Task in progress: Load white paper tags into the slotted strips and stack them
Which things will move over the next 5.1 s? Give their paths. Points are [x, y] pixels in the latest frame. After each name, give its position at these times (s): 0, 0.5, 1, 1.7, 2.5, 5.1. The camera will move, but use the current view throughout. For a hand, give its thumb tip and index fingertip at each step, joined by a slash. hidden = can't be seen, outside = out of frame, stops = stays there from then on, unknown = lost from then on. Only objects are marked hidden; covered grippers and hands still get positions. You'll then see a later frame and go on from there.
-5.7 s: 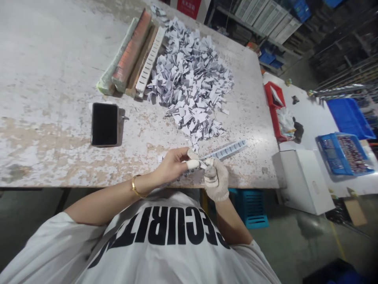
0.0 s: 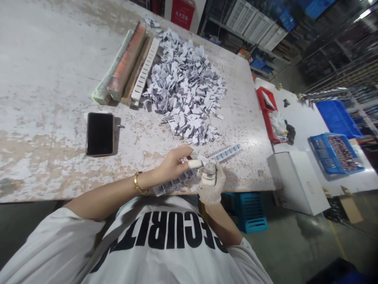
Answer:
long pale blue slotted strip: [195, 170] [195, 170] [195, 170] [201, 165] [196, 169] [186, 179]
left hand: [203, 163]/[189, 165] [200, 163]/[195, 162] [201, 168]/[196, 165] [186, 172]/[184, 170] [185, 156]/[185, 153] [199, 157]/[193, 156]
right hand: [202, 168]/[201, 162] [200, 169]/[201, 160] [203, 171]/[202, 167] [202, 170]/[204, 173] [192, 172]/[192, 173] unknown

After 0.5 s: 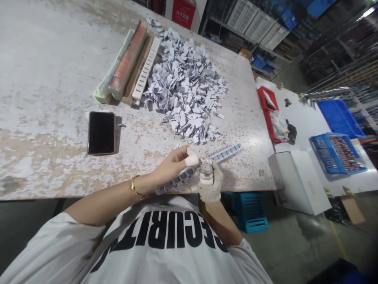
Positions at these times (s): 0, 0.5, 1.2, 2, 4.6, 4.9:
long pale blue slotted strip: [195, 170] [195, 170] [201, 164] [197, 168] [187, 178] [187, 178]
white paper tag: hidden hidden hidden hidden [202, 150] [202, 161]
left hand: [201, 162]/[196, 161] [202, 167]/[197, 164] [187, 171]/[184, 169] [186, 155]/[185, 152] [200, 156]/[194, 155] [201, 169]/[188, 166]
right hand: [201, 168]/[201, 160] [204, 170]/[203, 167] [203, 169]/[204, 173] [193, 172]/[193, 172] unknown

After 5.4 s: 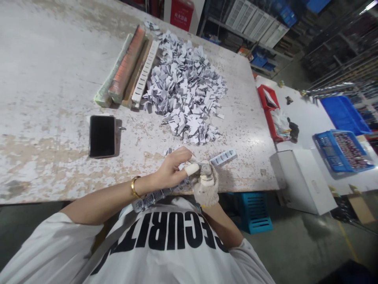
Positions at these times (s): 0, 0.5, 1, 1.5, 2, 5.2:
left hand: [201, 168]/[191, 171] [200, 167]/[197, 168] [201, 172]/[195, 173] [183, 176]/[182, 174] [180, 179]/[180, 178] [201, 167]/[187, 169]
right hand: [200, 171]/[203, 163] [197, 175]/[199, 167] [202, 175]/[200, 174] [196, 176]/[197, 180] [191, 175]/[190, 176] unknown

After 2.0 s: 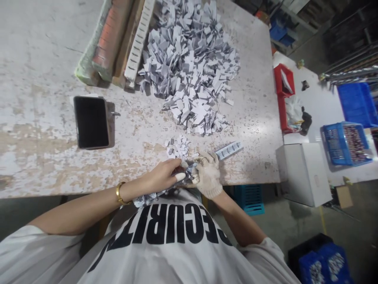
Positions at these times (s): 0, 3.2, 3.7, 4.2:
long pale blue slotted strip: [190, 171] [199, 196] stops
left hand: [183, 175]/[182, 172] [212, 169]/[193, 168] [210, 171]/[201, 164] [209, 171]/[202, 166]

